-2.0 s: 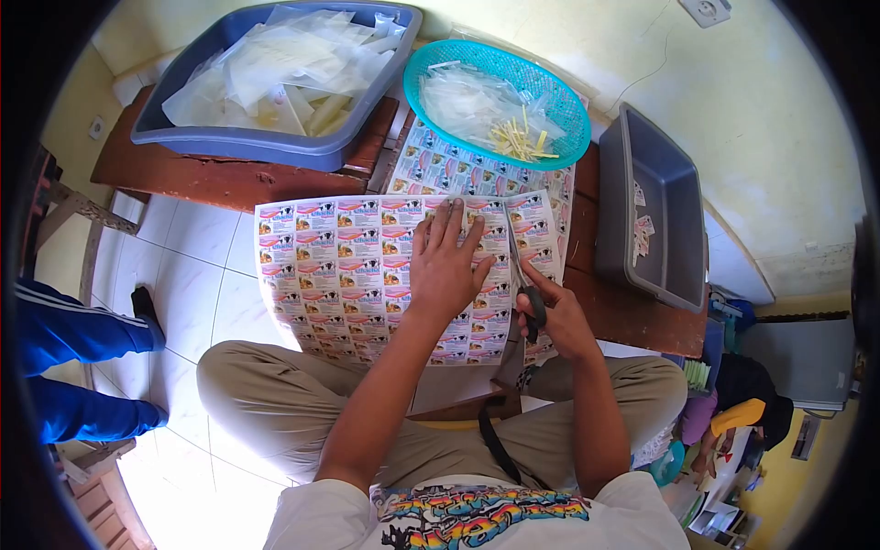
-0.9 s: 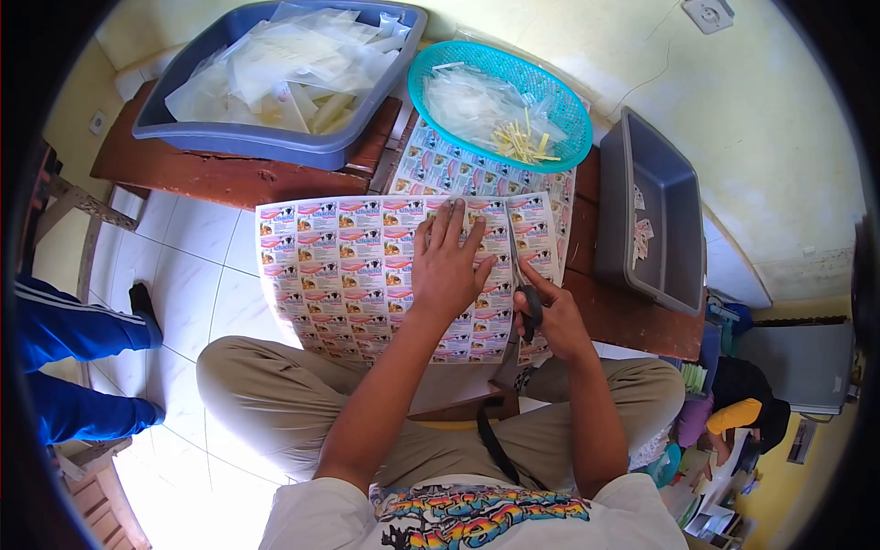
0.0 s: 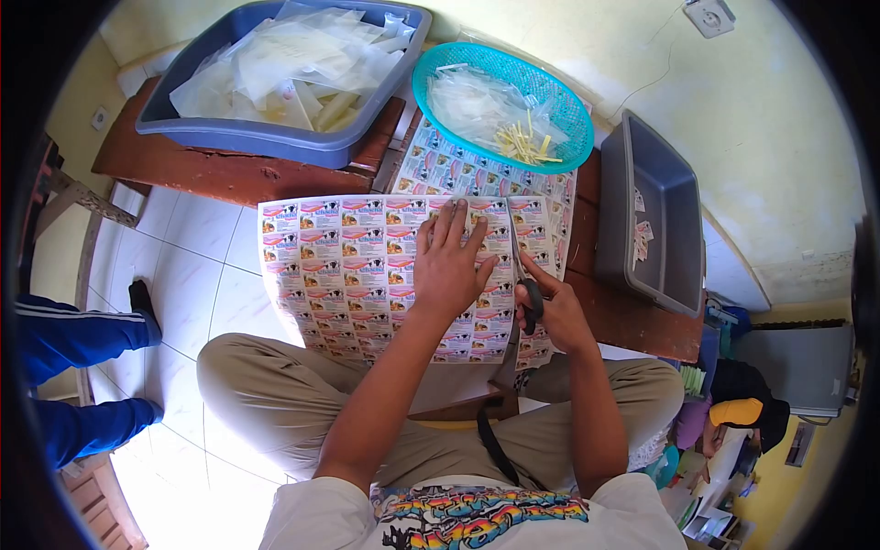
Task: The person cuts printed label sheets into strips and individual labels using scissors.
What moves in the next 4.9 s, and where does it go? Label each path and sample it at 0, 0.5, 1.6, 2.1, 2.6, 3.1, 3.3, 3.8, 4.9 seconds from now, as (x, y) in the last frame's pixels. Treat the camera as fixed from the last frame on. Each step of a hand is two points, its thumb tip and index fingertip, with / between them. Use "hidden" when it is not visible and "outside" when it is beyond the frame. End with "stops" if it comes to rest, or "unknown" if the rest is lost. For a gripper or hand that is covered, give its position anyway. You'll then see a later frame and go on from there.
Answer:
black-handled scissors: (524, 278) (520, 269) (530, 272) (546, 350) (575, 359) (582, 359) (580, 354) (579, 368) (586, 359)
large printed label sheet: (387, 277) (389, 277) (389, 276) (396, 285) (403, 287) (413, 287) (414, 286) (415, 283) (412, 276)

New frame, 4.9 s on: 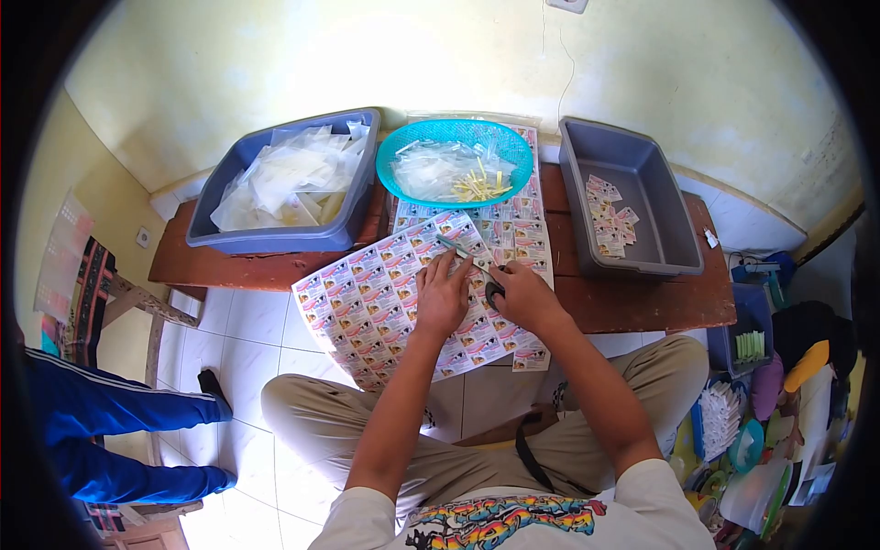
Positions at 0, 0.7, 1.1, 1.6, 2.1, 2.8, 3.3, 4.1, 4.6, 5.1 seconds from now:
strip of printed labels: (529, 344) (529, 344) (529, 344) (529, 344) (532, 298) (543, 282) (504, 230) (463, 211) (460, 206) (456, 192)
left hand: (466, 279)/(471, 256) (467, 280)/(467, 256) (456, 275)/(452, 254) (460, 273)/(453, 251) (499, 282)/(498, 259) (499, 281)/(504, 260) (468, 208)/(455, 180) (464, 198)/(437, 169) (480, 208)/(431, 165) (471, 212)/(433, 161)
right hand: (498, 296)/(493, 271) (495, 295)/(492, 275) (495, 290)/(489, 270) (496, 285)/(495, 264) (535, 273)/(544, 253) (545, 262)/(547, 236) (505, 208)/(506, 177) (477, 192)/(483, 164) (473, 191)/(481, 163) (485, 196)/(495, 171)

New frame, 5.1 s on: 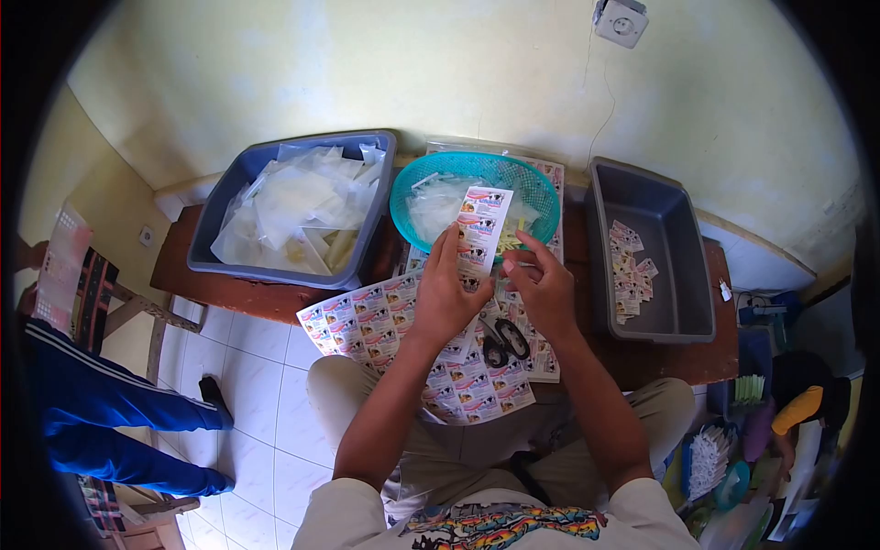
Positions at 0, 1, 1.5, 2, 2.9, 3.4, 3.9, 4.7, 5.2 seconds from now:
black-handled scissors: (495, 334) (486, 329) (490, 324) (496, 318) (522, 328) (546, 285) (542, 273) stops
strip of printed labels: (473, 261) (451, 301) (461, 271) (455, 268) (452, 261) (463, 228) (461, 213) (465, 222) (474, 236)
left hand: (487, 279)/(451, 221) (467, 315)/(434, 260) (474, 287)/(445, 229) (470, 283)/(440, 226) (463, 281)/(435, 223) (463, 258)/(460, 198) (455, 248)/(458, 191) (453, 252)/(460, 196) (459, 271)/(477, 217)
right hand: (504, 265)/(516, 233) (495, 348)/(492, 310) (501, 342)/(493, 312) (500, 345)/(501, 303) (532, 355)/(528, 314) (556, 305)/(545, 263) (531, 307)/(533, 253) stops

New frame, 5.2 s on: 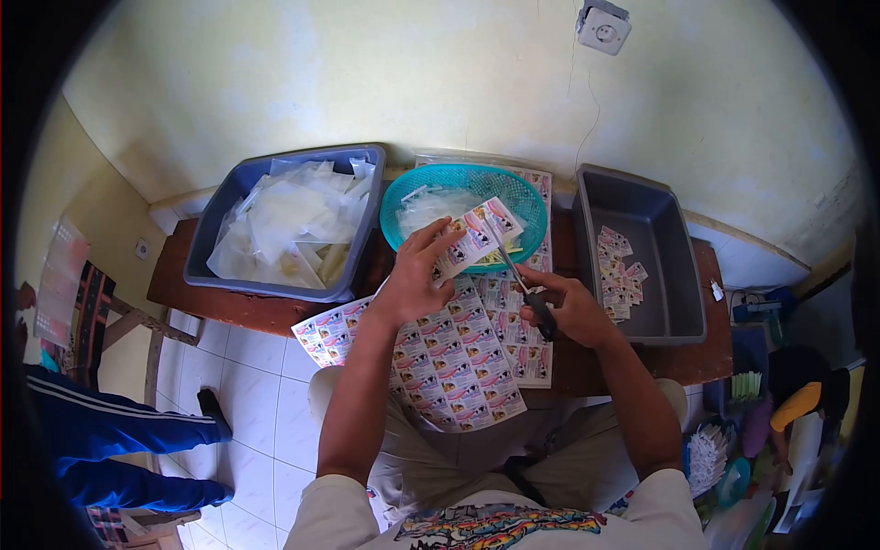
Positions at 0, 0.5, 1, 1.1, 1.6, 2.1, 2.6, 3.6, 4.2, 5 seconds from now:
black-handled scissors: (525, 289) (526, 291) (527, 292) (527, 292) (528, 299) (528, 305) stops
strip of printed labels: (461, 250) (462, 252) (464, 254) (463, 255) (464, 261) (464, 267) (465, 266) hidden (468, 270) hidden
small label with yellow backing: hidden hidden (507, 225) (507, 227) (508, 233) (507, 238) (508, 238) hidden (513, 243) hidden

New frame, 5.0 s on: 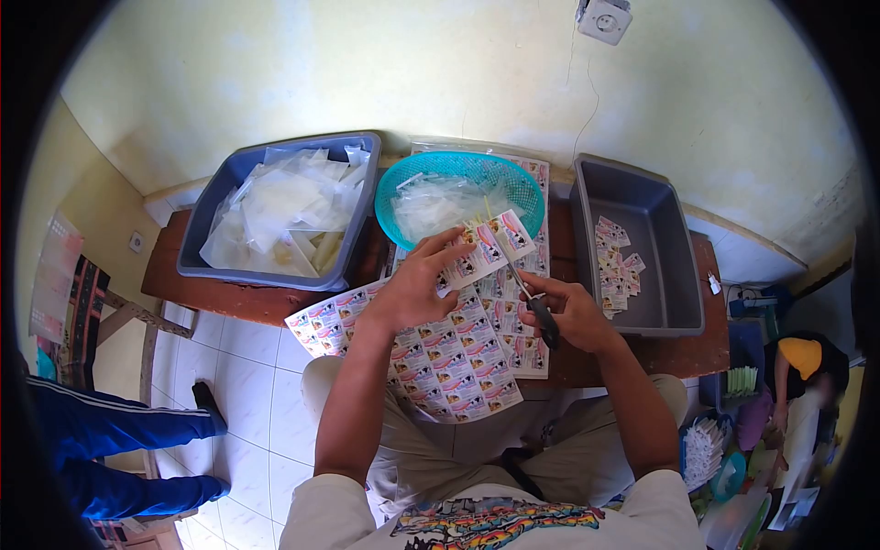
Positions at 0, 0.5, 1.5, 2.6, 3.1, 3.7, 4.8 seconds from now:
black-handled scissors: (529, 297) (530, 298) (531, 302) (526, 314) (527, 314) (523, 310) (524, 319)
strip of printed labels: hidden hidden hidden (467, 318) (467, 327) (468, 331) (358, 387)
small label with yellow backing: hidden hidden hidden (474, 259) (472, 291) stops
right hand: (521, 319)/(517, 273) (522, 323)/(518, 274) (523, 325)/(517, 278) (526, 354)/(525, 305) (533, 347)/(524, 308) (533, 348)/(522, 311) (468, 345)/(468, 313)

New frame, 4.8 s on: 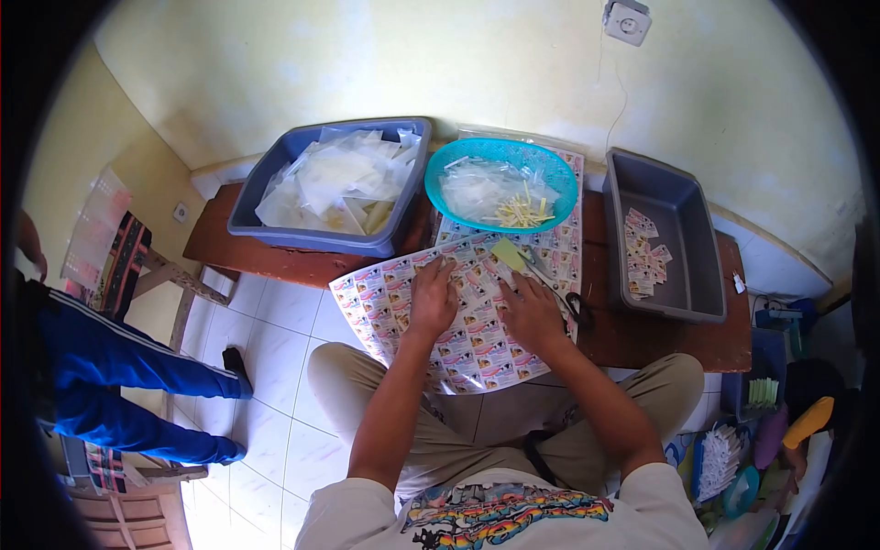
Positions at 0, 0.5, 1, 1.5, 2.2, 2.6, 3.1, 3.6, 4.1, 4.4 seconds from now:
small label with yellow backing: (509, 254) (509, 254) (509, 254) (509, 254) (509, 254) (509, 254) (509, 254) (526, 256) (509, 268) (500, 281)
left hand: (451, 287)/(455, 262) (423, 297)/(421, 277) (415, 293)/(407, 273) (412, 294)/(395, 274) (412, 291)/(398, 271) (411, 284)/(395, 266) (434, 293)/(423, 272) (458, 287)/(450, 260) (480, 294)/(485, 271) (473, 298)/(479, 278)
right hand: (502, 313)/(504, 282) (490, 303)/(492, 273) (448, 286)/(453, 256) (453, 283)/(461, 249) (462, 277)/(473, 245) (462, 282)/(471, 250) (470, 285)/(479, 253) (484, 280)/(497, 251) (501, 294)/(502, 270) (503, 311)/(493, 285)

